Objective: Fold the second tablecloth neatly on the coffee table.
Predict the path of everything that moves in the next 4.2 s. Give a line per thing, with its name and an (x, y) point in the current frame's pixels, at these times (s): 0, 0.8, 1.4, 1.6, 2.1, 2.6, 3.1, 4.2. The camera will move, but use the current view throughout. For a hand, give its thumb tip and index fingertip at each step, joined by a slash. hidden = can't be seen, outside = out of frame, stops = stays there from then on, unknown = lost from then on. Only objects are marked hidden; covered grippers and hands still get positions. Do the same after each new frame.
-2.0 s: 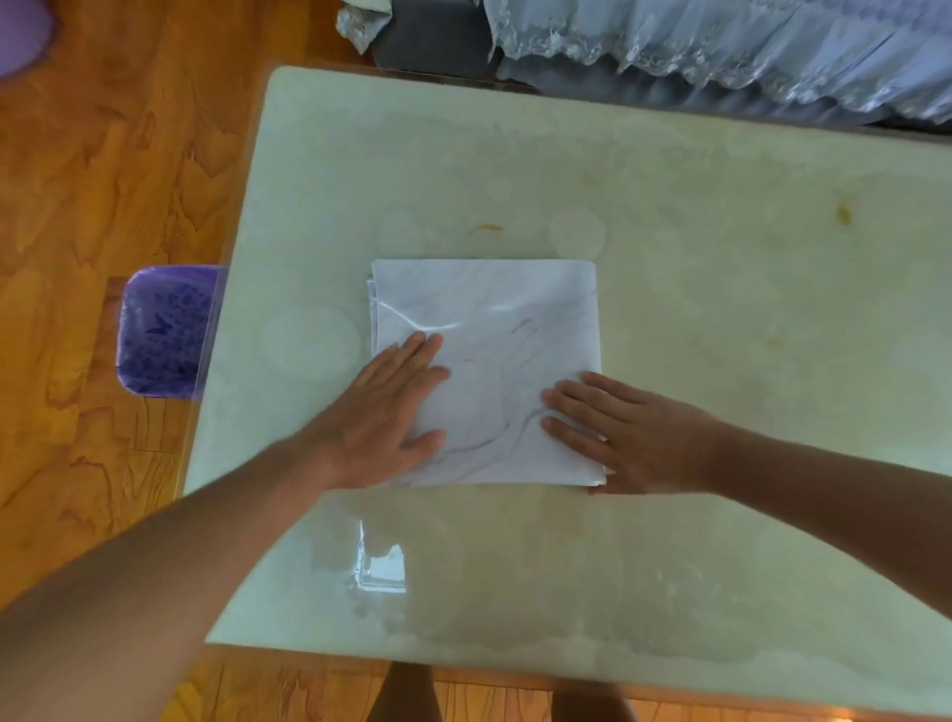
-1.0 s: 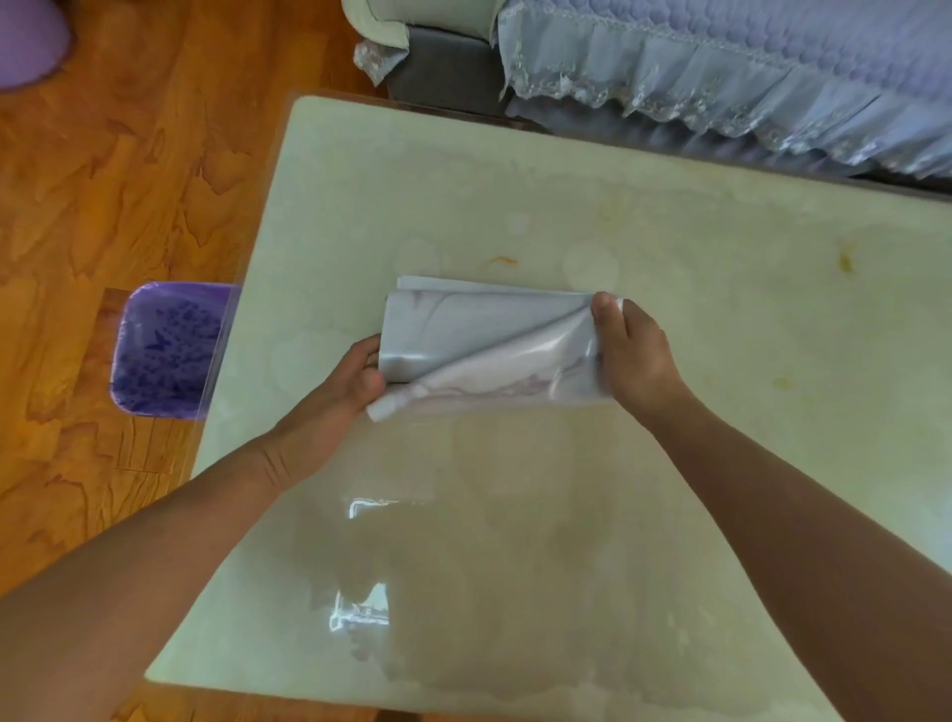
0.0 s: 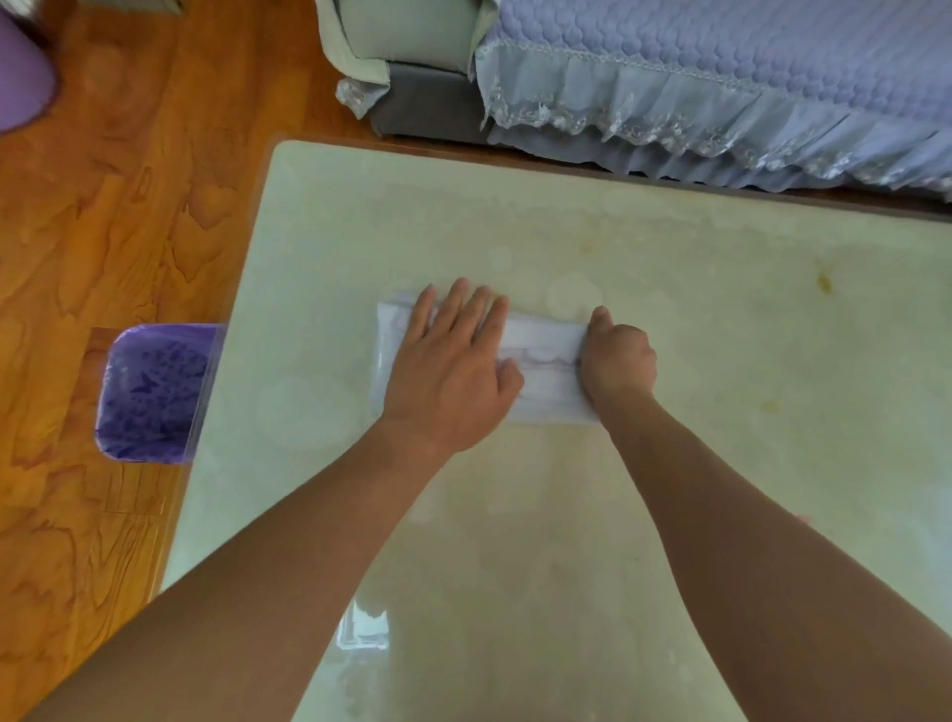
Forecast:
white marble-patterned tablecloth: (521, 365) (502, 379) (496, 444) (497, 441) (527, 464) (522, 465) (519, 466) (529, 426)
left hand: (498, 351)/(489, 297) (426, 479)/(437, 386) (443, 522)/(471, 500) (442, 518)/(471, 503) (379, 426)/(431, 374) (456, 484)/(443, 415) (393, 604)/(462, 495) (449, 474)/(450, 440)
right hand: (608, 307)/(598, 344) (627, 389)/(592, 413) (467, 369)/(482, 319) (479, 357)/(518, 343) (620, 469)/(639, 474) (566, 448)/(544, 400) (558, 467)/(545, 417) (620, 501)/(610, 456)

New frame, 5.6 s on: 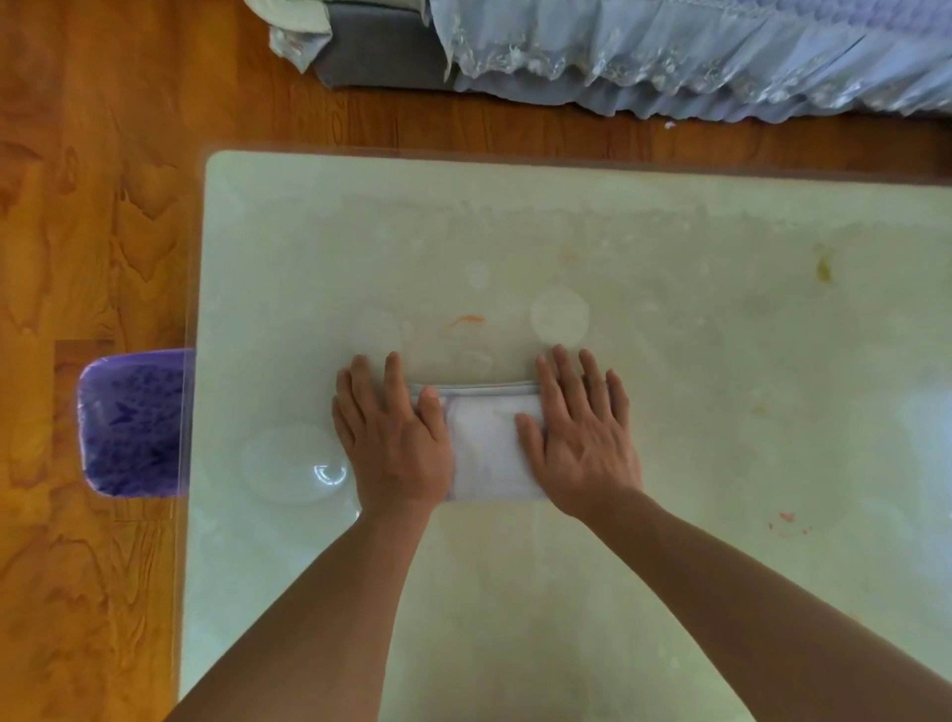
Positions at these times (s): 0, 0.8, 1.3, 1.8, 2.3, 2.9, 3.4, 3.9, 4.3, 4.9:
white marble-patterned tablecloth: (488, 442) (515, 460) outside outside outside outside outside outside outside outside
left hand: (424, 390)/(391, 363) (436, 375)/(421, 408) outside/(778, 644) outside outside outside outside outside outside outside
right hand: (527, 415)/(551, 360) (533, 408)/(553, 364) (796, 689)/(753, 523) outside outside outside outside outside outside outside

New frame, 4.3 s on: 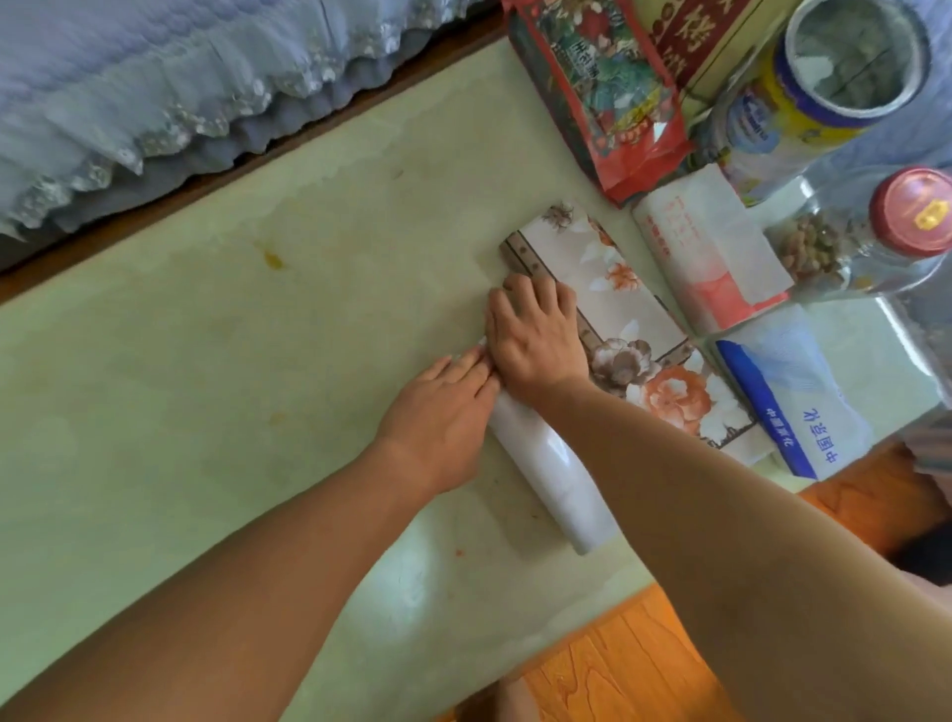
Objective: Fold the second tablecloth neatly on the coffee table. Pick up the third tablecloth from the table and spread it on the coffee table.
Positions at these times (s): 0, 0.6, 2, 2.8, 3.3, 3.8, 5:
white marble-patterned tablecloth: (538, 444) (561, 439) outside hidden hidden hidden hidden
left hand: (479, 417)/(503, 357) (524, 432)/(548, 369) outside unknown
right hand: (502, 316)/(510, 316) (575, 442)/(585, 390) outside unknown

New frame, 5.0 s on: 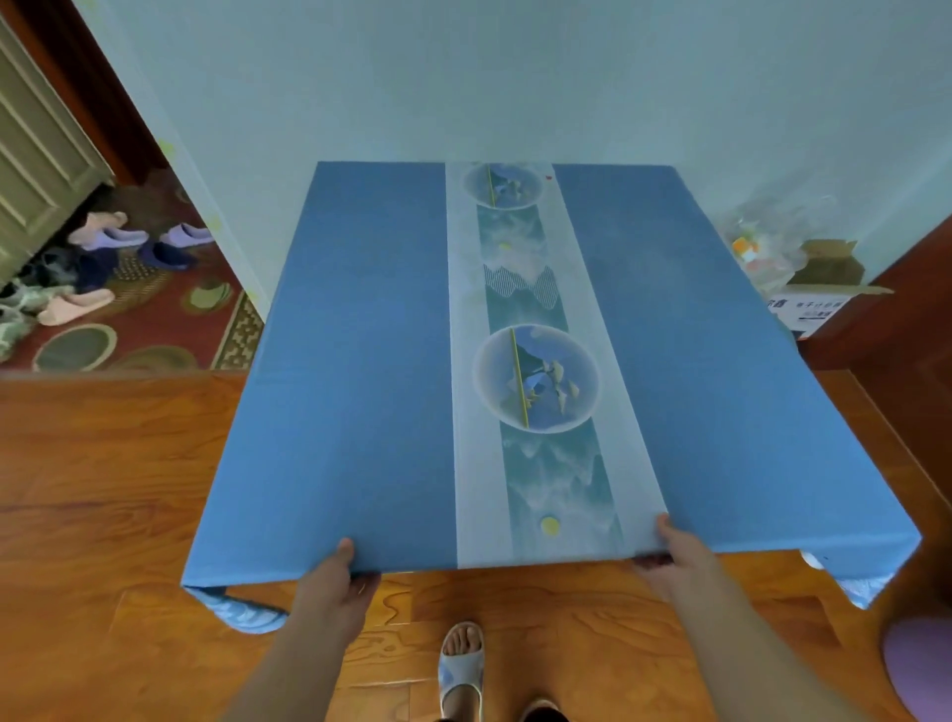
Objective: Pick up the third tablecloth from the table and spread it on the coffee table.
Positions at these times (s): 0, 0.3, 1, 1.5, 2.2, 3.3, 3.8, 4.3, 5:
blue tablecloth with white backing: (535, 372) (539, 390) (545, 430) (546, 426) (553, 468) (550, 432) (512, 469) (463, 517) outside
square wooden folding table: (535, 402) (540, 422) (553, 479) hidden hidden (550, 653) stops
left hand: (354, 541)/(343, 543) (350, 576)/(336, 579) (342, 670)/(332, 665) outside outside (61, 612)/(93, 607) unknown

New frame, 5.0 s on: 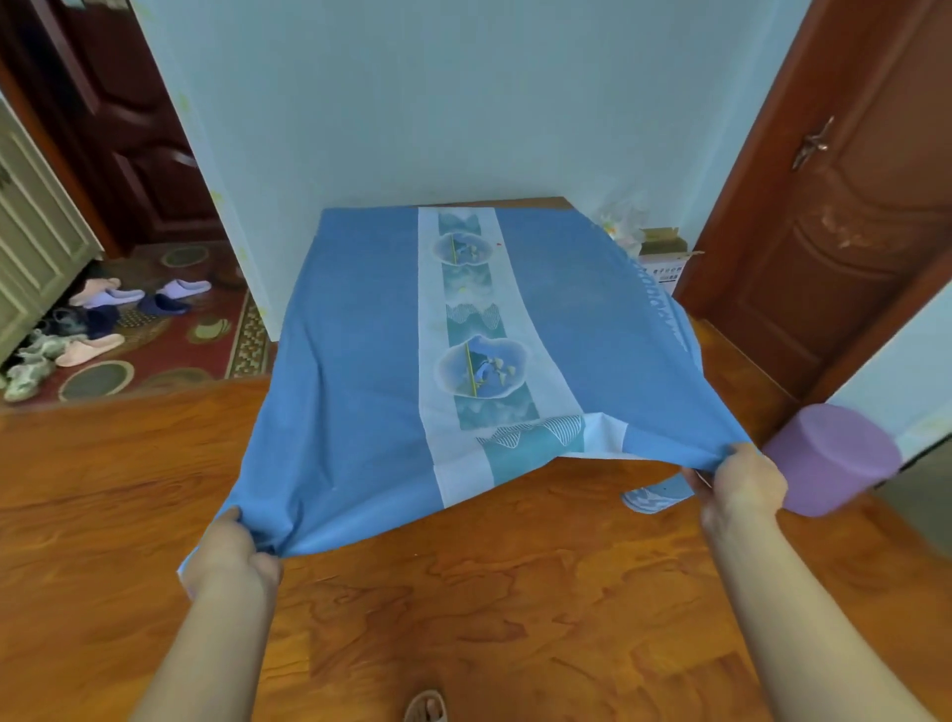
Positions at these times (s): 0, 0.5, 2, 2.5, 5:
blue tablecloth with white backing: (479, 357) (550, 510) hidden hidden hidden
left hand: (251, 498)/(243, 501) (193, 695)/(194, 692) unknown
right hand: (728, 448)/(725, 440) outside unknown

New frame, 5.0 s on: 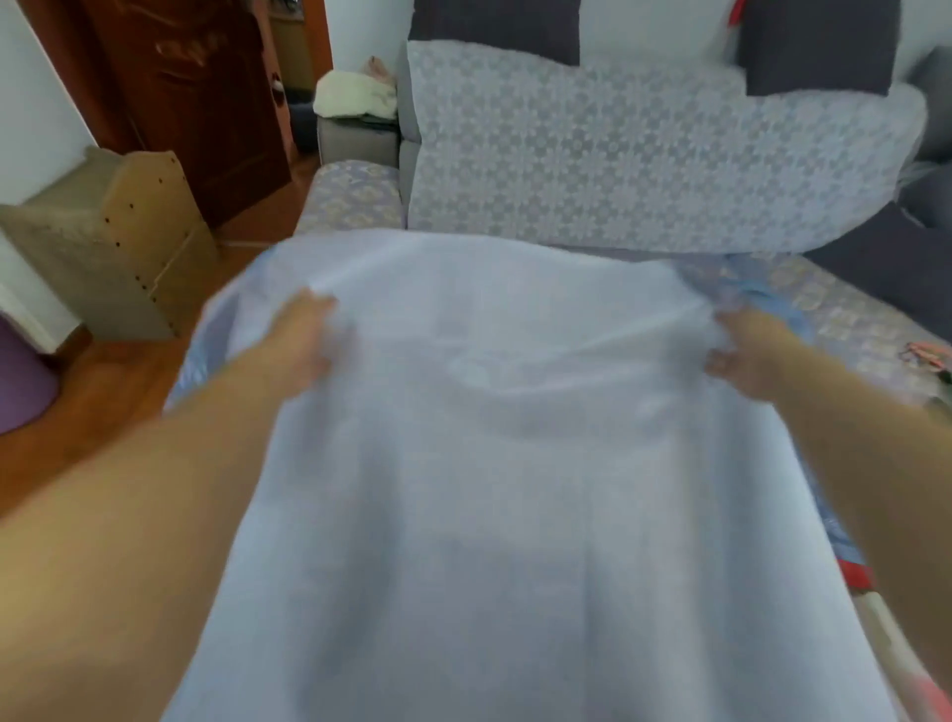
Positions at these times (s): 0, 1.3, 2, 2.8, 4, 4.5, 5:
blue tablecloth with white backing: (506, 491) (559, 704) outside outside outside outside outside
left hand: (345, 296)/(334, 298) outside outside outside outside unknown
right hand: (700, 319)/(707, 306) outside outside outside outside unknown

